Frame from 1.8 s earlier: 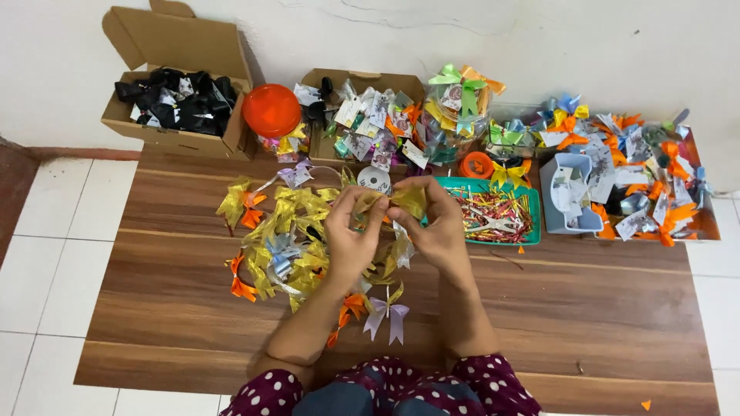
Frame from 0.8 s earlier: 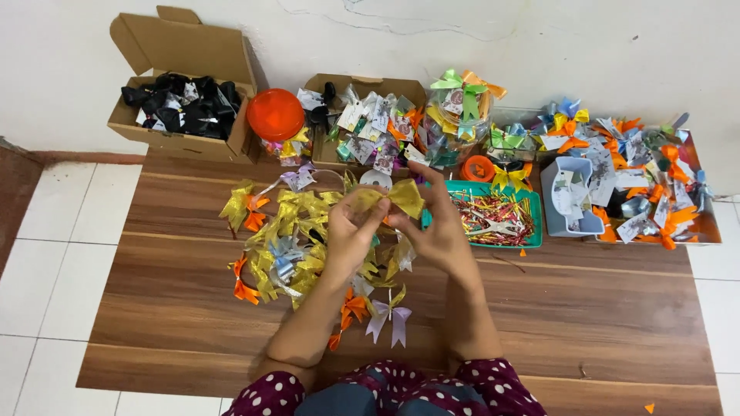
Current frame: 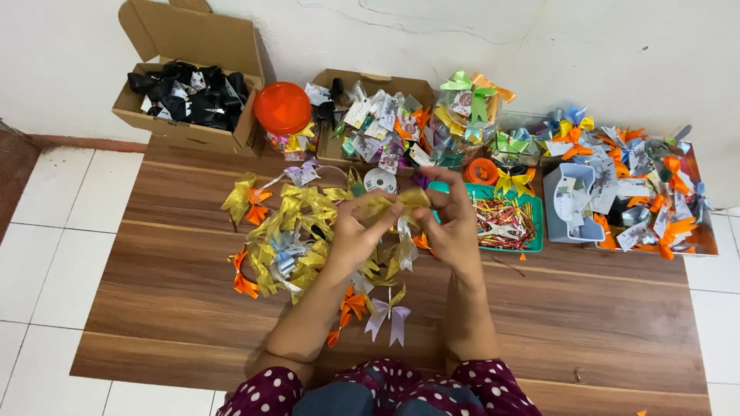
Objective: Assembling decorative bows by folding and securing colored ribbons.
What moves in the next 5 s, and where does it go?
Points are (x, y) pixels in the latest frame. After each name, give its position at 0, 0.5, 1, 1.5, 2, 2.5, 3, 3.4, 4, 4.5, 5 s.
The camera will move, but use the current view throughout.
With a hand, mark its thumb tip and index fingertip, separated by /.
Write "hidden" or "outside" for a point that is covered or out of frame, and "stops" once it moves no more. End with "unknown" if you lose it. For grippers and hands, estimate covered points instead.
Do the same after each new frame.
gold ribbon bow: (397, 201) (377, 199) (397, 200) (394, 193) (397, 194) (393, 193) (396, 192) (396, 197) (401, 193) (391, 191) (406, 197)
left hand: (399, 208)/(397, 203) (381, 193)/(380, 193) (403, 204)/(398, 205) (390, 195)/(392, 203) (390, 194)/(393, 212) (388, 197)/(390, 215) (394, 195)/(399, 214) (394, 199)/(404, 212) (399, 206)/(399, 215) (387, 193)/(389, 204) (409, 202)/(400, 215)
right hand: (411, 211)/(422, 171) (375, 222)/(397, 173) (409, 219)/(422, 175) (391, 223)/(433, 156) (381, 222)/(430, 154) (388, 217)/(429, 146) (401, 202)/(459, 156) (400, 208)/(446, 158) (400, 205)/(437, 153) (392, 208)/(435, 149) (415, 196)/(435, 163)

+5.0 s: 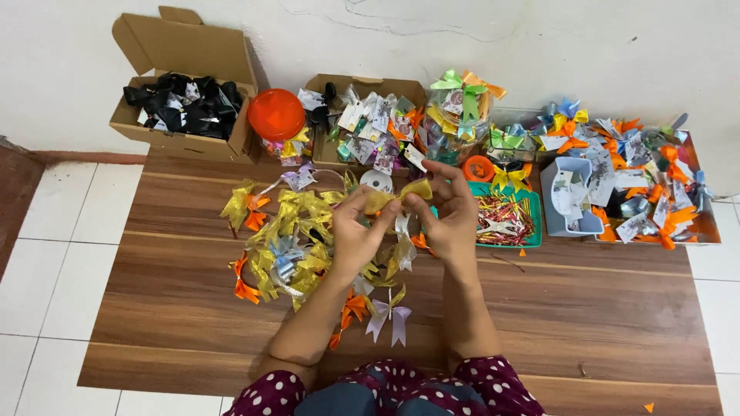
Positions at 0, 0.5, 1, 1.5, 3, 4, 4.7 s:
gold ribbon bow: (398, 196) (388, 194) (385, 193) (387, 191) (369, 188) (354, 185) (365, 188)
white paper tag: hidden hidden hidden hidden (511, 161) (379, 209) (384, 214)
left hand: (400, 202)/(392, 215) (390, 196)/(385, 201) (382, 195)/(380, 193) (385, 192)/(382, 197) (365, 191)/(365, 190) (353, 189)/(349, 188) (365, 192)/(360, 194)
right hand: (407, 195)/(424, 162) (388, 204)/(407, 168) (402, 207)/(411, 180) (422, 203)/(429, 173) (507, 171)/(514, 161) (402, 208)/(384, 204) (385, 218)/(394, 198)

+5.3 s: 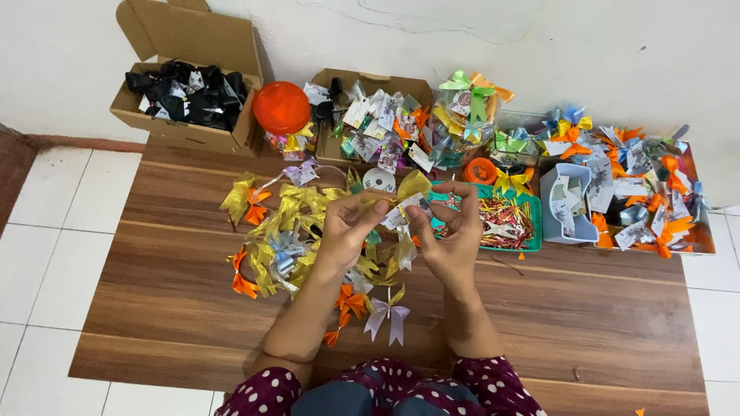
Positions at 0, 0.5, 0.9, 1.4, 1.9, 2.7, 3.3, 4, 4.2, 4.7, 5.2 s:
gold ribbon bow: (394, 195) (400, 199) (393, 197) (402, 208) (406, 208) (399, 214) (399, 213) (403, 210) (405, 204) stops
white paper tag: (401, 213) (409, 210) (402, 209) (409, 225) (410, 226) (410, 228) (411, 225) (413, 222) (409, 220) stops
left hand: (390, 200)/(391, 208) (398, 213)/(400, 204) (393, 202)/(393, 203) (409, 216)/(406, 218) (405, 212)/(404, 219) (407, 217)/(407, 218) (406, 216)/(403, 212) (411, 214)/(407, 210) (400, 209)/(395, 204) (414, 215)/(411, 206) (412, 210)/(407, 202)
right hand: (410, 206)/(434, 188) (417, 206)/(444, 183) (406, 204)/(440, 176) (410, 207)/(410, 211) (417, 216)/(437, 177) (413, 212)/(406, 208) (417, 210)/(412, 208) (418, 208)/(416, 210) (425, 206)/(422, 183) (425, 205)/(439, 169) (425, 209)/(455, 159)

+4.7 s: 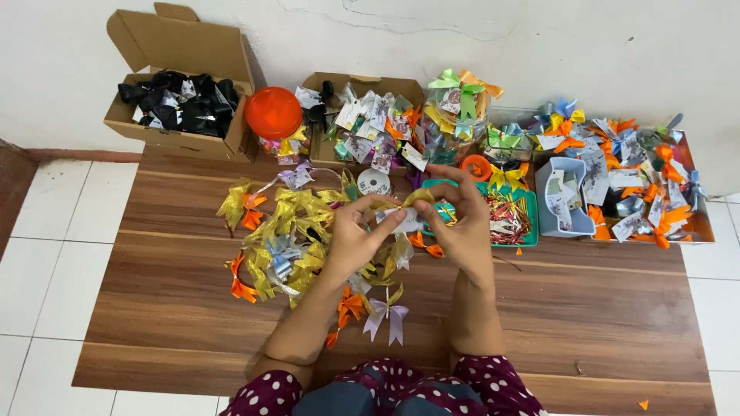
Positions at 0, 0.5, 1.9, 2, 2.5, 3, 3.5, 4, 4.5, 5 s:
gold ribbon bow: (401, 203) (398, 201) (395, 191) (395, 191) (394, 196) (391, 194) (388, 188) (397, 197) (396, 200) (395, 207)
white paper tag: (400, 220) (401, 216) (395, 207) (394, 207) (387, 212) (388, 211) (389, 206) (393, 214) (399, 217) (406, 219)
left hand: (406, 213)/(403, 205) (404, 208)/(399, 201) (388, 200)/(383, 198) (389, 201)/(382, 194) (372, 190)/(383, 195) (387, 206)/(382, 190) (381, 200)/(378, 187) (395, 208)/(390, 197) (400, 210)/(395, 202) (403, 209)/(399, 209)
right hand: (415, 203)/(428, 167) (416, 207)/(443, 156) (411, 201)/(438, 153) (414, 201)/(438, 154) (409, 210)/(421, 161) (415, 204)/(405, 185) (411, 207)/(407, 187) (408, 206)/(409, 182) (408, 203)/(404, 203) (412, 201)/(411, 208)

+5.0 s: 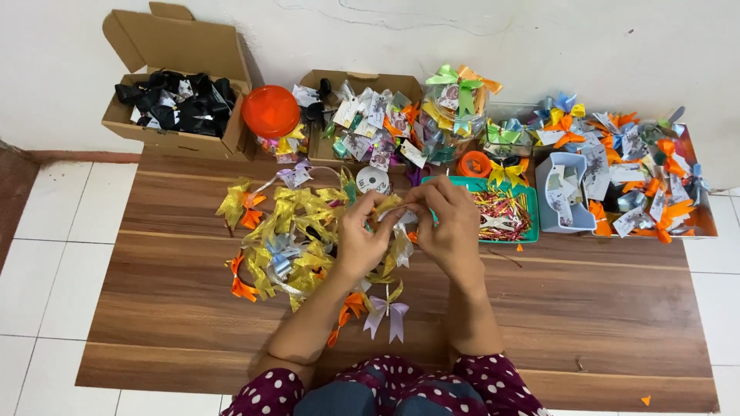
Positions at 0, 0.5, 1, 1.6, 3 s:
gold ribbon bow: (392, 205) (388, 201) (393, 194) (388, 191) (384, 183)
white paper tag: (404, 216) (397, 217) (394, 212) (388, 209) (389, 196)
left hand: (400, 206)/(396, 207) (393, 205)/(391, 202) (392, 205)/(390, 198) (388, 199)/(386, 189) (384, 196)/(379, 188)
right hand: (408, 198)/(408, 205) (403, 198)/(398, 201) (411, 195)/(423, 159) (401, 205)/(427, 157) (424, 189)/(440, 145)

